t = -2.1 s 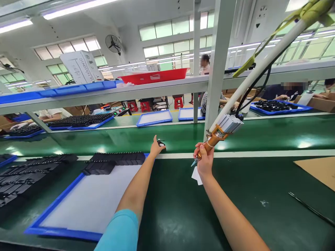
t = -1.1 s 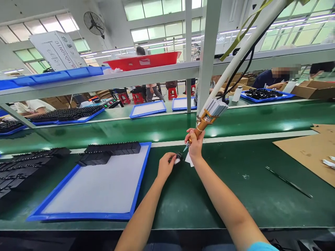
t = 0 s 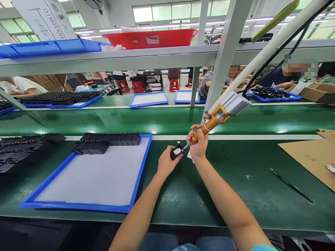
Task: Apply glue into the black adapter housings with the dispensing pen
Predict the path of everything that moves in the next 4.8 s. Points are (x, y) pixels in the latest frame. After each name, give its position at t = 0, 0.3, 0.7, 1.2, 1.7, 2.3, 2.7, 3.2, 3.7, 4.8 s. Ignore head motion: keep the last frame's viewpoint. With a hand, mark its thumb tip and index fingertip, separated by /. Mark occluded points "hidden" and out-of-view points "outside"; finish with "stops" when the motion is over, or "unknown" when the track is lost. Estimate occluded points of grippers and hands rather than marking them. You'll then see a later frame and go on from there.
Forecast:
orange glue dispensing pen: (209, 125) (208, 125) (207, 126) (206, 128) (206, 127) (222, 128) (249, 131) (243, 120) stops
black adapter housing: (176, 152) (176, 152) (179, 154) (180, 155) (179, 152) (181, 158) (184, 161) (200, 181) stops
black tweezers: (291, 185) (291, 185) (291, 185) (291, 185) (291, 185) (291, 185) (291, 185) (287, 182) (219, 194) (220, 187)
left hand: (181, 155)/(176, 150) (181, 155)/(176, 150) (184, 157)/(179, 151) (186, 158)/(181, 151) (185, 156)/(179, 150) (186, 163)/(183, 155) (188, 165)/(185, 159) (202, 188)/(203, 176) stops
right hand: (199, 129)/(197, 129) (199, 129)/(197, 128) (198, 131)/(195, 128) (195, 133)/(192, 133) (196, 132)/(194, 130) (214, 131)/(218, 127) (230, 146)/(235, 136) (292, 188)/(290, 185) (219, 199)/(213, 191) (226, 194)/(218, 186)

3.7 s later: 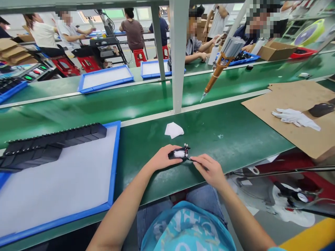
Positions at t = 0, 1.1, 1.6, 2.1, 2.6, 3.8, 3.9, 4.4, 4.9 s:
black adapter housing: (179, 154) (177, 154) (172, 152) (163, 150) (164, 149) (149, 139) stops
black tweezers: (195, 161) (195, 155) (186, 153) (182, 134) (172, 133) (174, 130) (172, 133) (166, 132) (166, 132)
left hand: (182, 160)/(183, 149) (179, 160)/(182, 149) (175, 158)/(177, 148) (166, 155)/(167, 148) (166, 155)/(167, 148) (154, 143)/(150, 138) (153, 141)/(147, 134) (173, 153)/(174, 152) (173, 154)/(175, 157)
right hand: (197, 164)/(191, 159) (202, 158)/(194, 154) (192, 155)/(185, 152) (183, 136)/(179, 133) (176, 129)/(174, 133) (175, 135)/(174, 129) (174, 137)/(174, 131) (170, 154)/(168, 143) (171, 158)/(166, 146)

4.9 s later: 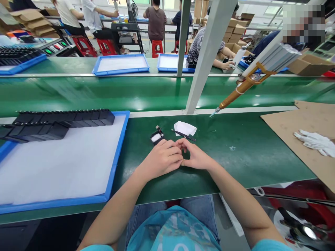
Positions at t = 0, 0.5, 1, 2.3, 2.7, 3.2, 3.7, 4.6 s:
left hand: (181, 159)/(181, 162) (177, 162)/(179, 164) (180, 157)/(184, 155) (186, 153)/(185, 153) (186, 153)/(186, 154) (185, 156)/(186, 153) (185, 157)/(185, 151) (183, 155)/(185, 151)
right hand: (177, 162)/(174, 148) (176, 175)/(175, 146) (181, 155)/(183, 146) (186, 143)/(185, 138) (181, 147)/(178, 143) (177, 158)/(175, 144) (175, 162)/(172, 143) (175, 162)/(171, 144)

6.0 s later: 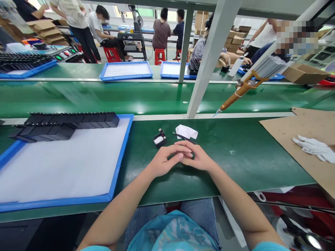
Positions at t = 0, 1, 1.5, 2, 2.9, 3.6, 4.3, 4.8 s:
orange glue dispensing pen: (241, 91) (241, 91) (241, 91) (241, 91) (241, 91) (241, 91) (241, 91) (239, 99)
left hand: (183, 155)/(191, 153) (190, 168)/(194, 147) (192, 167)/(195, 154) (191, 166)/(193, 150) (186, 153)/(187, 158) (182, 157)/(186, 159) (165, 147)/(167, 132) (170, 145)/(173, 138)
right hand: (179, 160)/(175, 145) (179, 160)/(178, 162) (178, 159)/(178, 162) (180, 158)/(181, 164) (180, 152)/(178, 145) (177, 159)/(174, 145) (235, 104)/(259, 93) (220, 108)/(235, 99)

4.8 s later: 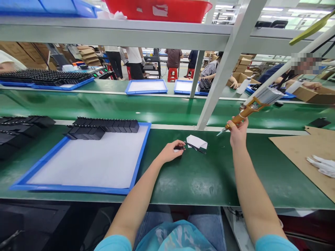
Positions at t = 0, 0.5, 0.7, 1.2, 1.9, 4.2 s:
orange glue dispensing pen: (242, 116) (248, 126) (251, 127) (251, 127) (243, 126) (236, 121)
left hand: (183, 151)/(185, 146) (181, 151)/(184, 145) (180, 153)/(185, 148) (182, 152)/(185, 150) (181, 144)/(181, 141) (172, 168)/(176, 155)
right hand: (228, 122)/(242, 115) (223, 129)/(231, 121) (223, 129)/(230, 121) (223, 129)/(230, 121) (222, 129)/(229, 122) (219, 129)/(227, 122)

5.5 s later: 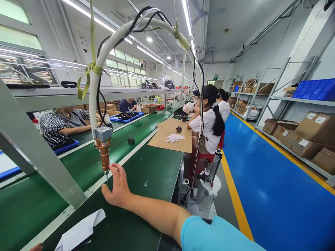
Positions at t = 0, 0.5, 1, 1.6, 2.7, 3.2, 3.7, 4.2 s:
white wiping cloth: (81, 231) (84, 227) (88, 225) outside (119, 185) (116, 188) (183, 208) (167, 208)
right hand: (100, 192)/(107, 168) outside outside outside (113, 190)/(110, 184) (107, 204)/(100, 199) (192, 209)/(181, 211) (170, 230)/(154, 232)

